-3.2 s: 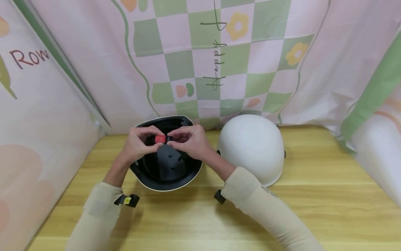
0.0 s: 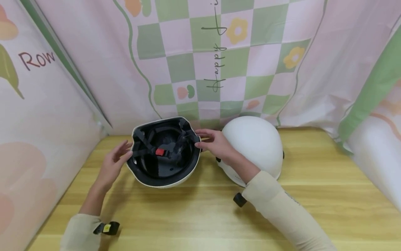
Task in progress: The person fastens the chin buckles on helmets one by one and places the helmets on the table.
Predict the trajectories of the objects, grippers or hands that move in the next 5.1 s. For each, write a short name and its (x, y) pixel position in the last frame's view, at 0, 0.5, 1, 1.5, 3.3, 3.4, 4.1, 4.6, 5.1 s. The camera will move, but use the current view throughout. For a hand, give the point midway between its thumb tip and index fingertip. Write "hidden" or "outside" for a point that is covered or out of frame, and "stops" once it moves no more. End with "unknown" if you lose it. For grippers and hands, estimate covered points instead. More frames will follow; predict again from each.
right hand: (204, 137) (205, 139) (204, 139) (204, 139) (206, 144) (205, 145) (204, 149) (203, 150) (201, 152)

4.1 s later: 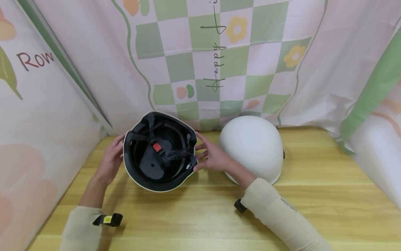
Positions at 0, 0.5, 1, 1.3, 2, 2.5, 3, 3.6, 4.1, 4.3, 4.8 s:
left hand: (134, 138) (134, 142) (134, 143) (134, 141) (139, 140) (141, 140) (141, 140) (141, 141) (143, 140) stops
right hand: (203, 149) (202, 150) (200, 152) (201, 155) (201, 154) (192, 140) (172, 135) (156, 130) (151, 130) (152, 131) (165, 125)

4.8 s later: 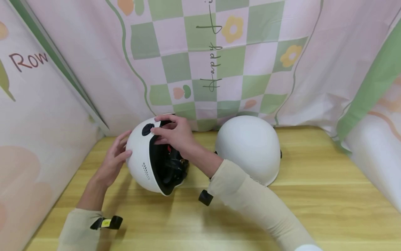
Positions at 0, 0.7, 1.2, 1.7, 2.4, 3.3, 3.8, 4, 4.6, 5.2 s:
white helmet with red chin buckle: (157, 154) (158, 149) (159, 147) (160, 147) (163, 150) (164, 152) (165, 154) stops
left hand: (140, 139) (142, 140) (142, 143) (141, 144) (142, 146) (145, 147) (147, 148) (148, 149) stops
right hand: (161, 126) (190, 121) (195, 125) (198, 131) (199, 136) (194, 141) (194, 143) (194, 142) (192, 144) (193, 146)

